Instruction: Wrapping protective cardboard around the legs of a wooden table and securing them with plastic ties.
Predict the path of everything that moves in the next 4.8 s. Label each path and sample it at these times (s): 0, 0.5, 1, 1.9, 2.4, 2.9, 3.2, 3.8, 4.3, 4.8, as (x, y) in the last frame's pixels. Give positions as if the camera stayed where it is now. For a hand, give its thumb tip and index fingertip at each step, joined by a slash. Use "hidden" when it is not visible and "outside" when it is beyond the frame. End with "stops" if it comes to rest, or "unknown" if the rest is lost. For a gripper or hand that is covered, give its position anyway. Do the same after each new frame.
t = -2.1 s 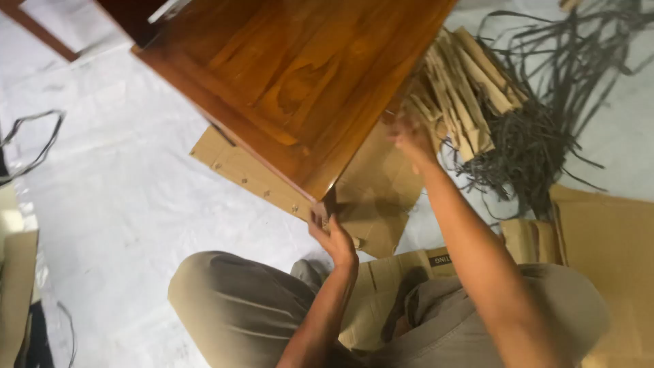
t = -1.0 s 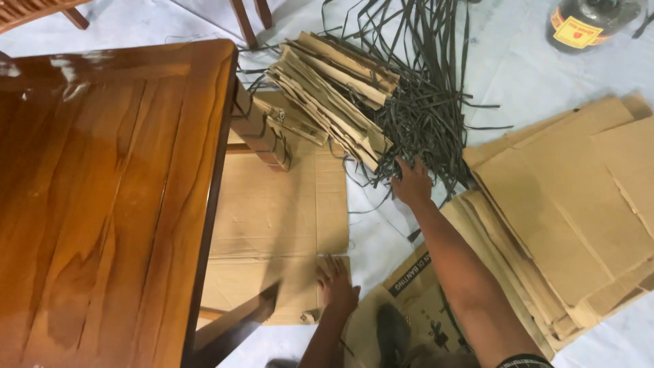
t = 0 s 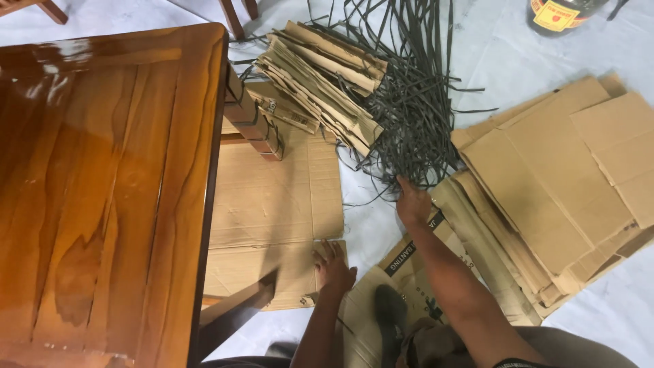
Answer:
curved cardboard wrapping strip: (325, 90) (325, 90) (325, 90) (325, 90) (325, 90) (325, 90) (325, 90) (308, 90) (310, 126) (286, 231)
narrow rolled cardboard strip: hidden hidden hidden hidden hidden hidden hidden hidden (323, 146) (300, 213)
black plastic tie: hidden (388, 194) (323, 197) (299, 234) (249, 242) (227, 258) (262, 255) (304, 231) (331, 215) (317, 312)
thin black plastic tie: (366, 201) (359, 198) (321, 225) (299, 186) (293, 191) stops
left hand: (355, 269)/(333, 243) (340, 269)/(330, 251) (297, 259)/(297, 248) (287, 238)/(295, 228) (244, 250)/(262, 244) (220, 267)/(226, 246) (248, 256)/(252, 239) (325, 285)/(312, 271) (312, 285)/(305, 271) (268, 269)/(269, 263)
right hand: (404, 192)/(400, 175) (386, 186)/(388, 189) (323, 199)/(326, 198) (294, 228)/(293, 219) (284, 247)/(276, 235) (245, 257)/(244, 253) (270, 257)/(265, 256) (346, 148)/(342, 142) (328, 177)/(337, 167) (305, 291)/(304, 275)

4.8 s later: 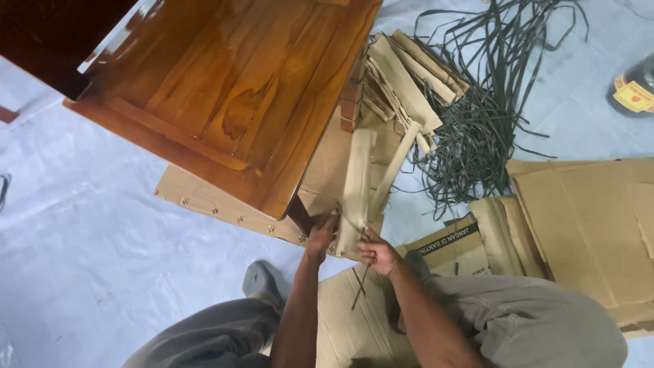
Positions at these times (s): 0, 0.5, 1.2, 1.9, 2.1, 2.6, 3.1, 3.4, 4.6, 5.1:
curved cardboard wrapping strip: (357, 192) (339, 204) (291, 227) (269, 223) (263, 227) (264, 227) (262, 242) (263, 246) stops
black plastic tie: (364, 266) (330, 259) (321, 236) (309, 209) (318, 203) (305, 189) hidden hidden (272, 209) (272, 216)
left hand: (337, 212)/(333, 212) (338, 213)/(333, 202) (308, 235)/(305, 227) (296, 213)/(266, 199) (295, 212)/(268, 198) (292, 214)/(266, 193) (290, 215)/(263, 192) (265, 215)/(261, 193) (264, 206)/(259, 202) (263, 222)/(269, 223)
right hand: (359, 244)/(363, 231) (333, 273)/(332, 255) (322, 223)/(316, 208) (310, 215)/(306, 206) (326, 194)/(332, 194) (303, 186)/(297, 182) (285, 219)/(282, 200) (281, 223)/(286, 203) (288, 217)/(287, 195) (281, 216)/(301, 187)

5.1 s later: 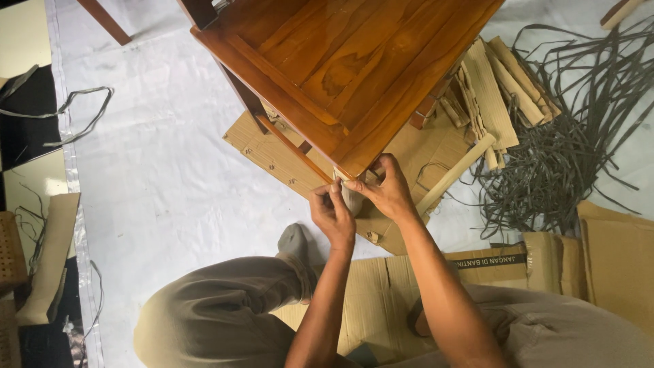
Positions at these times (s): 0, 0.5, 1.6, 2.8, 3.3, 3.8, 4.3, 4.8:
left hand: (333, 184)/(337, 187) (347, 185)/(349, 189) (354, 198)/(351, 199) (348, 204)/(347, 191) (351, 195)/(350, 199) (324, 174)/(344, 185) (349, 186)/(349, 189) (347, 186)/(345, 186)
right hand: (348, 184)/(372, 164) (359, 188)/(360, 186) (357, 191)/(357, 188) (354, 191)/(353, 192) (361, 196)/(355, 190) (357, 191)/(356, 190) (360, 189)/(359, 186) (358, 190)/(353, 188)

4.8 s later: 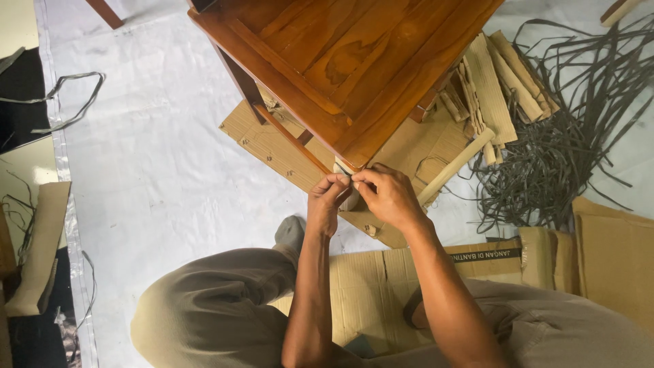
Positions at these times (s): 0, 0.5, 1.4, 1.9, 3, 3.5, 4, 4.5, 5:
right hand: (359, 184)/(355, 182) (364, 190)/(357, 184) (370, 170)/(372, 166) (370, 181)/(369, 178) (354, 179)/(352, 177) (357, 180)/(360, 178) (354, 181)/(352, 178) stops

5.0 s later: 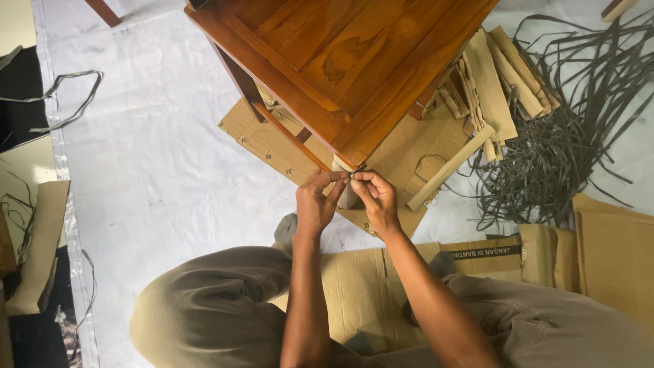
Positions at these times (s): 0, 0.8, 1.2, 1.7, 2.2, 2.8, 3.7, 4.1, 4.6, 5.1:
narrow rolled cardboard strip: (451, 168) (451, 168) (451, 168) (451, 168) (483, 156) (529, 233) (505, 243) stops
thin black plastic tie: (424, 160) (424, 160) (424, 160) (424, 160) (424, 160) (424, 160) (389, 188) (378, 206) (349, 188) hidden
left hand: (347, 180)/(347, 175) (342, 176)/(343, 172) (356, 172)/(344, 177) (372, 199)/(368, 209) (392, 242)/(390, 242) (390, 244)/(390, 243) (369, 203)/(368, 202) (366, 216)/(365, 218) (320, 185)/(327, 188) (327, 163)/(331, 158)
right hand: (354, 183)/(352, 179) (368, 176)/(372, 169) (363, 182)/(362, 178) (399, 210)/(405, 200) (425, 211)/(432, 202) (441, 217)/(442, 210) (373, 221)/(369, 220) (380, 196)/(375, 190) (377, 156)/(372, 160) (362, 166)/(359, 165)

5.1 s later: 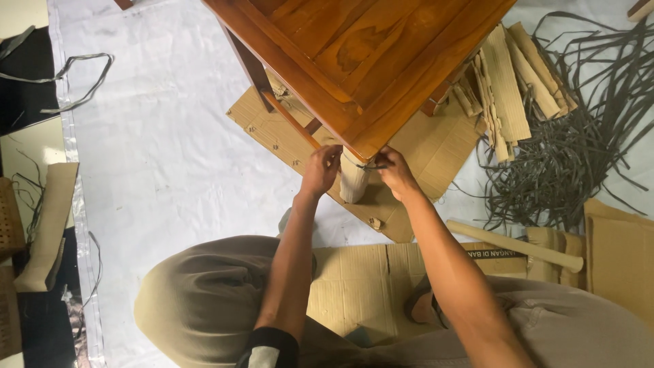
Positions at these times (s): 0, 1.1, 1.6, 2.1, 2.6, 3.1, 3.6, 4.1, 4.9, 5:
left hand: (341, 156)/(345, 152) (356, 180)/(357, 182) (360, 186)/(359, 189) (362, 189)/(360, 192) (358, 193)/(354, 186) (358, 187)/(356, 192) (349, 176)/(351, 183) (350, 181)/(351, 181) (355, 190)/(351, 197) (354, 187)/(354, 192)
right hand: (376, 160)/(373, 160) (366, 186)/(366, 181) (361, 184)/(364, 182) (366, 188)/(368, 185) (369, 199)/(365, 186) (368, 193)/(361, 186) (362, 187)/(361, 186) (362, 185)/(358, 183) (364, 190)/(362, 184) (365, 191)/(364, 184)

